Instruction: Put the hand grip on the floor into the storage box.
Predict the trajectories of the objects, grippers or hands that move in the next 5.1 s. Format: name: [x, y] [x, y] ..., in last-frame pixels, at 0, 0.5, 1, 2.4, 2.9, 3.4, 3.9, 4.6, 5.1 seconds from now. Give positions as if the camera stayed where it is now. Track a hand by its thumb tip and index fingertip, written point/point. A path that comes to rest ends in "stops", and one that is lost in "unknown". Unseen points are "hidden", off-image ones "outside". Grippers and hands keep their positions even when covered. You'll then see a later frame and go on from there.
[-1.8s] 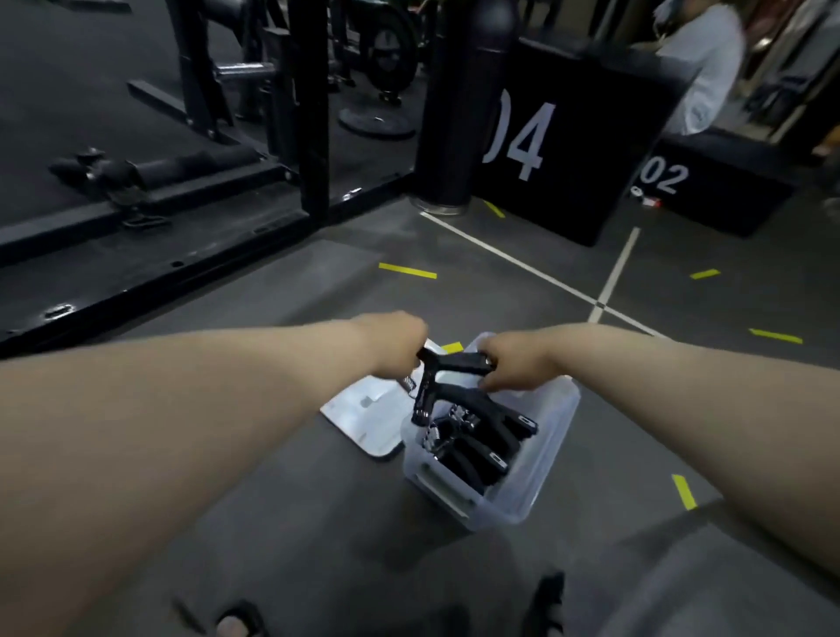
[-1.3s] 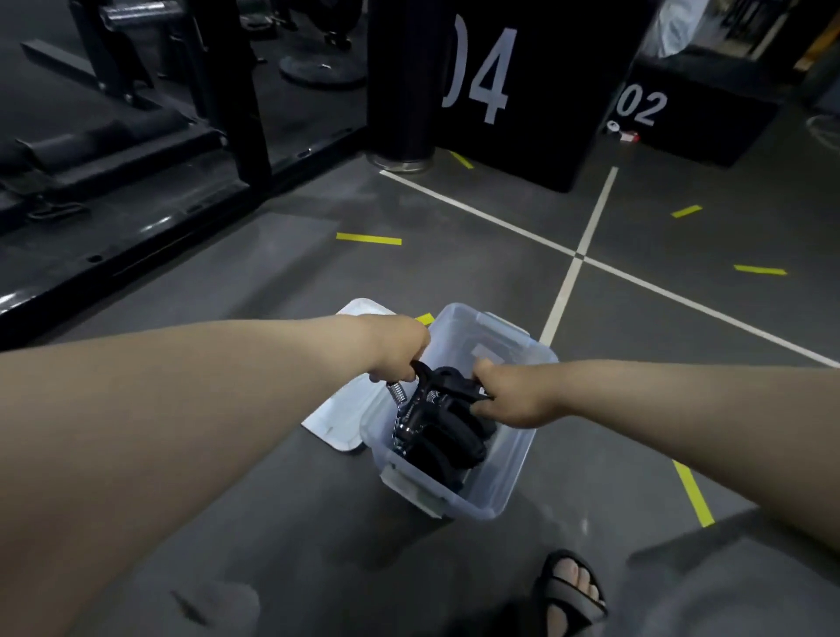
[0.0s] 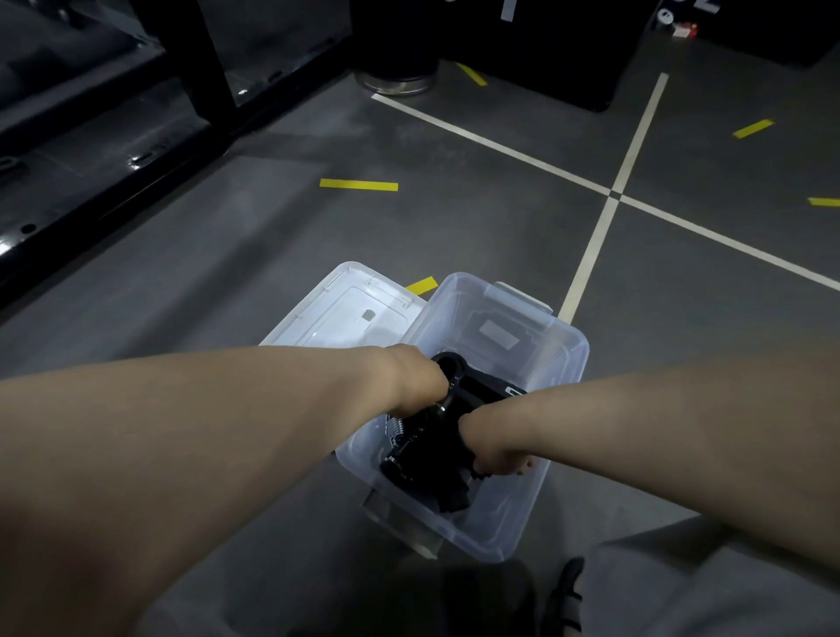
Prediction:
left hand: [396, 392]/[400, 398] [396, 392]/[398, 405] [390, 373]/[394, 373] outside unknown
right hand: [490, 469]/[478, 458] [472, 464]/[499, 468] [443, 400]/[437, 387] [90, 591]/[83, 559] unknown

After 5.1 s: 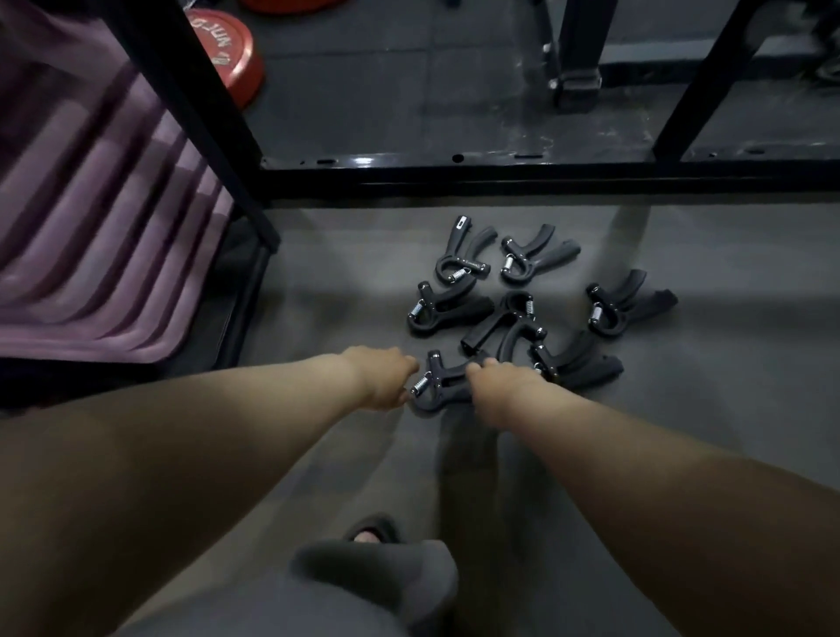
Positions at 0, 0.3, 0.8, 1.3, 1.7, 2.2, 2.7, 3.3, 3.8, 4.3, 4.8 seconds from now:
black hand grip: [444, 385] [443, 382] [427, 398] [484, 427] [704, 382] outside outside outside outside outside hidden
left hand: [411, 393]/[410, 369] [412, 404]/[414, 380] [399, 405]/[409, 386] [440, 405]/[454, 406] [650, 349]/[648, 346] outside outside outside outside outside outside
right hand: [482, 397]/[475, 370] [472, 394]/[466, 373] [437, 411]/[441, 386] [524, 431]/[516, 414] [794, 410]/[796, 391] outside outside outside outside outside unknown

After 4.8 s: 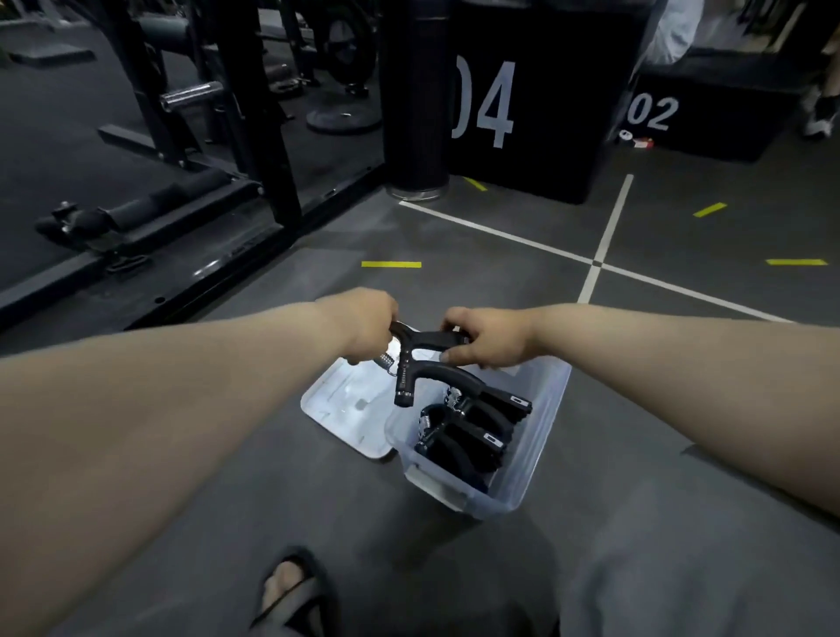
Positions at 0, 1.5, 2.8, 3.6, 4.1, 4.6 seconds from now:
black hand grip: [427, 361] [482, 382] [488, 388] [485, 389] hidden hidden
left hand: [374, 333]/[384, 337] [459, 368]/[464, 371] [453, 376]/[457, 379] [438, 346]/[444, 347] [318, 414]/[309, 419] [138, 549]/[112, 561]
right hand: [440, 359]/[447, 344] [515, 394]/[514, 388] [521, 417]/[510, 397] [487, 360]/[475, 347] [387, 395]/[382, 381] [340, 431]/[331, 416]

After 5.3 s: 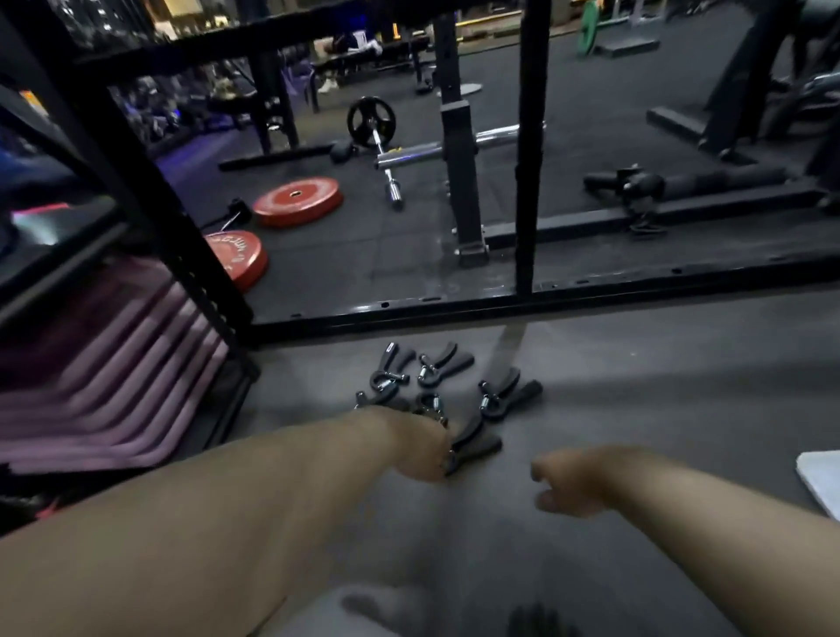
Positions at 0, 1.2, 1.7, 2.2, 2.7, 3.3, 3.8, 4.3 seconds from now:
black hand grip: [378, 399] [378, 399] [378, 399] [378, 399] [378, 399] [369, 421] [362, 413] [372, 454]
left hand: [438, 468]/[431, 462] [276, 388]/[284, 385] [263, 412]/[264, 411] [304, 377]/[307, 374] [333, 399]/[337, 403] [344, 427]/[349, 423] [332, 398]/[340, 398] [339, 448]/[351, 444]
right hand: [534, 492]/[535, 471] [393, 424]/[404, 422] [328, 424]/[346, 423] [386, 399]/[394, 398] [382, 405]/[382, 399] [377, 414]/[379, 412] [365, 404]/[363, 400] [384, 441]/[380, 442]

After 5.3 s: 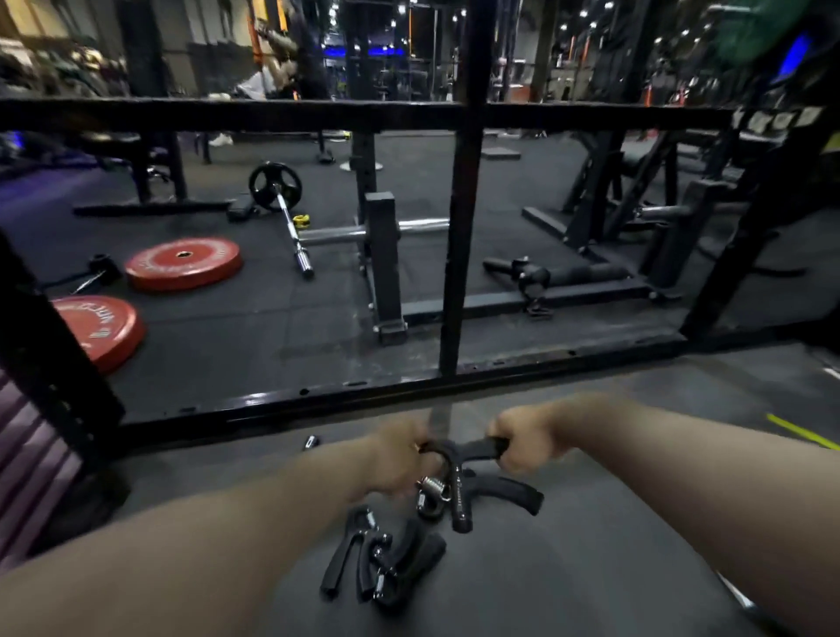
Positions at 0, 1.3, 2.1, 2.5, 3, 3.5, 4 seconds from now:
black hand grip: [472, 477] [603, 482] outside outside outside outside outside
left hand: [435, 459]/[436, 470] [581, 450]/[588, 451] [815, 530]/[823, 537] outside outside outside outside
right hand: [509, 463]/[507, 464] [666, 488]/[658, 489] outside outside outside outside outside

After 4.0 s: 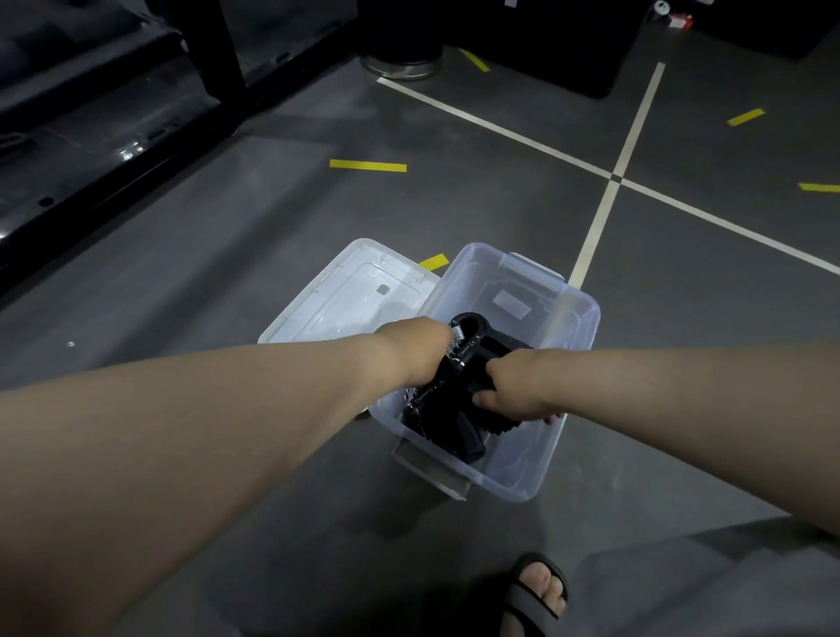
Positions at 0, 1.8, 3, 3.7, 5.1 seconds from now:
left hand: [427, 355]/[438, 354] outside outside outside outside
right hand: [476, 394]/[510, 402] outside outside outside outside

